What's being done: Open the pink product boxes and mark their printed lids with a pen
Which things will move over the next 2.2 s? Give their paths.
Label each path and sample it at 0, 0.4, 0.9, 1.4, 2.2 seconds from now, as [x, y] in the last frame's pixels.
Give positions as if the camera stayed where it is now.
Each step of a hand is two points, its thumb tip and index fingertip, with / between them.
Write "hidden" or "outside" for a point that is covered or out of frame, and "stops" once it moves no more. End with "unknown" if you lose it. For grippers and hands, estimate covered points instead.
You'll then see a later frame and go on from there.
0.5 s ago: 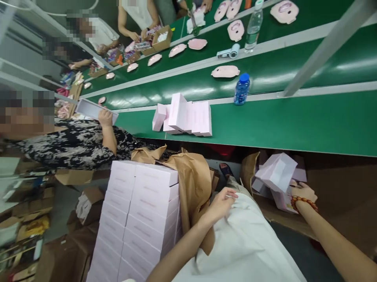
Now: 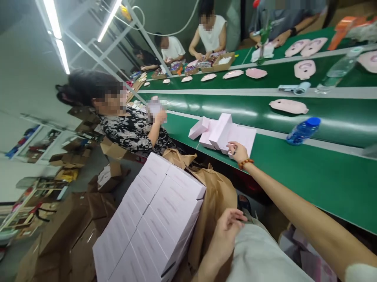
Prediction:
pen: hidden hidden [261, 261] [324, 265] outside
pink product box: [221, 131] [226, 148] [243, 199] [256, 238] [263, 254]
left hand: [244, 222]/[242, 216] [214, 201]/[210, 192] [241, 214]/[218, 184] [243, 251]/[226, 198] [247, 272]/[233, 209]

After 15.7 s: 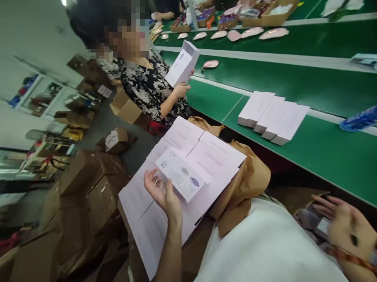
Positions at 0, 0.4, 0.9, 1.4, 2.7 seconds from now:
pen: hidden [214, 183] outside outside outside
pink product box: [180, 175] [183, 169] [255, 214] [270, 224] [271, 224]
left hand: [171, 178]/[156, 172] [193, 177]/[173, 168] [259, 221]/[238, 197] [279, 239]/[246, 206] [283, 246]/[244, 209]

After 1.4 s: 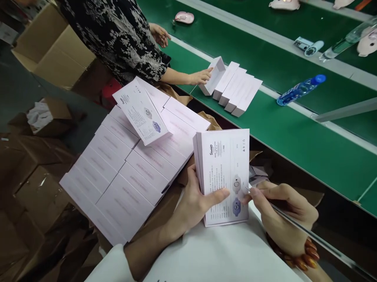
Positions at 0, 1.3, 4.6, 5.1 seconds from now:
pen: [306, 233] [300, 231] [271, 172] [235, 140]
pink product box: [143, 111] [143, 111] [147, 118] [198, 122]
left hand: [228, 187]/[206, 169] [230, 192]/[204, 171] [171, 134]/[137, 129] [211, 163]/[172, 140]
right hand: [247, 187]/[257, 206] [244, 188]/[256, 207] [254, 148]/[247, 152] [208, 133]/[201, 122]

